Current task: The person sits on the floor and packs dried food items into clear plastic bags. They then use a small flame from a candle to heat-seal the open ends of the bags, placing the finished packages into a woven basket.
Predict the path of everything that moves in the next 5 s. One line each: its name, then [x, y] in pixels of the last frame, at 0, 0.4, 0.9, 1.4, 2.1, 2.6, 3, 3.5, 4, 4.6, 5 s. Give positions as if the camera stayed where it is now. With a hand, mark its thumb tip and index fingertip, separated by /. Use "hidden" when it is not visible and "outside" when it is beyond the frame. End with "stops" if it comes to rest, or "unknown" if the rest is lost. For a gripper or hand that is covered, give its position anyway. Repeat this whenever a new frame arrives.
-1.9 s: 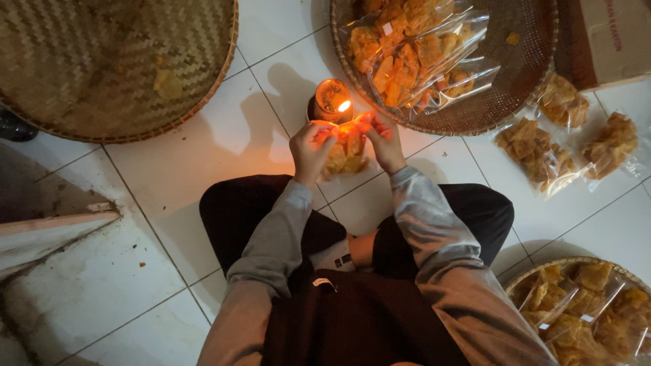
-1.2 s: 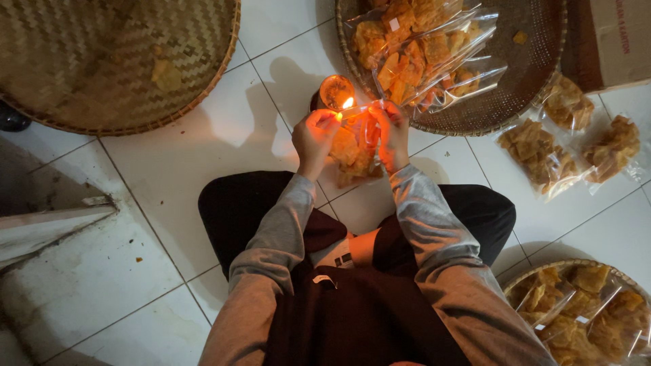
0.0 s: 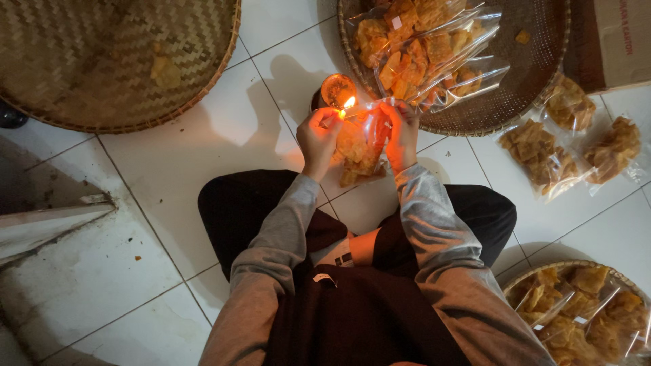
clear plastic bag of orange chips: [360, 145] [359, 145] [356, 143] [352, 146] [353, 145] [354, 145] [354, 145] [353, 145] [349, 151] [366, 162] [500, 159]
left hand: [340, 115]/[334, 113] [340, 115]/[335, 113] [342, 118]/[334, 114] [344, 120]/[334, 115] [344, 121]/[335, 114] [343, 119]/[338, 115] [345, 121]/[338, 116] [344, 121]/[338, 115] [351, 128]/[347, 125] [359, 139]/[354, 135] [364, 147]/[361, 144]
right hand: [387, 106]/[385, 105] [391, 106]/[391, 106] [395, 110]/[395, 113] [399, 118]/[398, 121] [401, 121]/[400, 124] [404, 123]/[400, 123] [403, 125]/[400, 127] [404, 125]/[400, 127] [366, 125]/[375, 109] [411, 142]/[411, 140] [529, 159]/[527, 153]

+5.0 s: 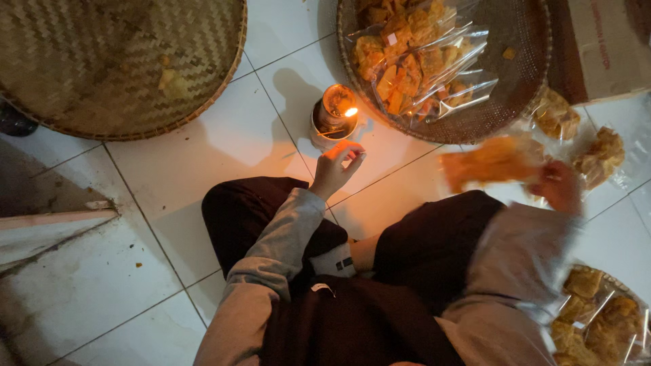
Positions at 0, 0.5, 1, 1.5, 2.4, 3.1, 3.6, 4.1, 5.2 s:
clear plastic bag of orange chips: [493, 165] [642, 174] stops
clear plastic bag of orange chips: [419, 73] [419, 73] [424, 74] [456, 104] [362, 165] [357, 154] [352, 152] [348, 152] [345, 176]
left hand: [363, 155]/[360, 152] [364, 160]/[360, 155] [369, 167]/[363, 162] [382, 178]/[366, 142] [357, 183]/[359, 144] [355, 183]/[352, 138] [353, 169]/[347, 136] [359, 170]/[353, 134] [354, 175]/[358, 147]
right hand: [522, 166]/[520, 160] [553, 99]/[556, 92] [469, 50]/[477, 46] [472, 107]/[472, 104] [364, 183]/[365, 139] [358, 175]/[362, 135] [366, 172]/[378, 123] [376, 170]/[384, 160] [394, 155]/[395, 148]

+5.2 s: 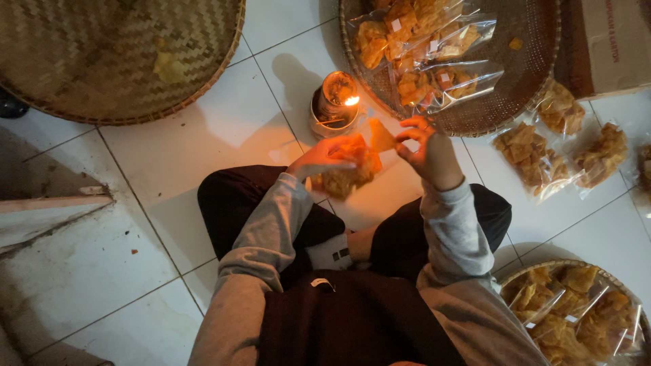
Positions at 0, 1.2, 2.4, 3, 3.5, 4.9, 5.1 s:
clear plastic bag of orange chips: [346, 168] [346, 177] [356, 146] [351, 138] [348, 138] [353, 134] [354, 135]
left hand: [354, 167]/[359, 138] [353, 162]/[361, 156] [355, 155]/[354, 134] [340, 142]/[342, 121] [320, 119]/[332, 120] [351, 129]/[344, 119] [350, 133]/[344, 120]
right hand: [396, 147]/[398, 140] [386, 133]/[389, 130] [363, 161]/[366, 130] [372, 138]/[376, 126] [384, 123]/[371, 126] [381, 116]/[380, 111] [367, 128]/[366, 116]

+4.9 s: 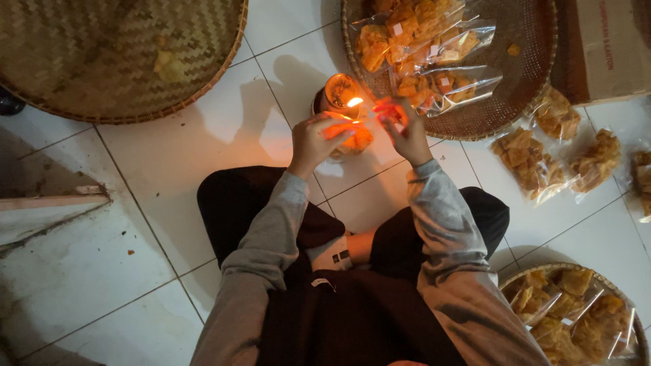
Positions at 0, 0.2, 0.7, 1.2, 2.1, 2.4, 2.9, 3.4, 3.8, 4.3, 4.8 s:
clear plastic bag of orange chips: [353, 135] [353, 136] [352, 137] [350, 140] [348, 143] [347, 144] [346, 145] [343, 144] stops
left hand: [351, 130]/[344, 119] [350, 134]/[344, 121] [351, 124]/[343, 118] [344, 121]/[336, 115] [342, 122]/[334, 119] [339, 123]/[333, 119] [337, 121]/[332, 118] [332, 121]/[328, 120] [330, 122]/[328, 121] stops
right hand: [380, 118]/[380, 112] [366, 129]/[366, 118] [364, 124]/[363, 117] [363, 116]/[365, 113] [360, 115]/[363, 115] [361, 117]/[365, 114] [362, 115]/[365, 112] [360, 115]/[363, 112] stops

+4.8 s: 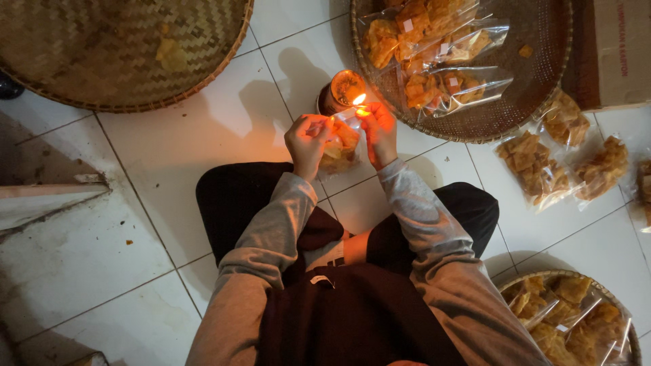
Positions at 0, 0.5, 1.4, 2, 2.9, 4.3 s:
clear plastic bag of orange chips: [340, 143] [338, 144] [337, 145] [338, 148] [348, 146] [362, 141]
left hand: [330, 120]/[326, 120] [326, 122]/[321, 120] [320, 122]/[317, 123] [324, 124]/[321, 125] [340, 128]/[336, 124] [344, 121]/[340, 114]
right hand: [361, 114]/[362, 111] [360, 114]/[362, 110] [358, 114]/[357, 110] [365, 114]/[370, 107] [386, 121]/[388, 111] [393, 113]/[393, 112]

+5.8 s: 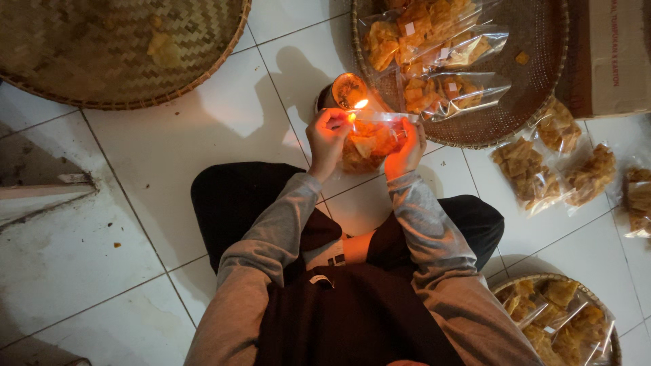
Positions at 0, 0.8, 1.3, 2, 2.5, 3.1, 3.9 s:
clear plastic bag of orange chips: [369, 142] [369, 142] [368, 143] [366, 142] [368, 142] [375, 144] [464, 136]
left hand: [350, 122]/[344, 118] [352, 120]/[349, 117] [353, 120]/[349, 117] [349, 116]/[346, 116] [351, 118]/[349, 116] [360, 131]/[358, 126] [332, 146]/[329, 141]
right hand: [407, 123]/[409, 123] [411, 129]/[407, 129] [413, 130]/[409, 130] [409, 126]/[407, 128] [414, 125]/[422, 119] [389, 130]/[391, 128] [507, 133]/[507, 130]

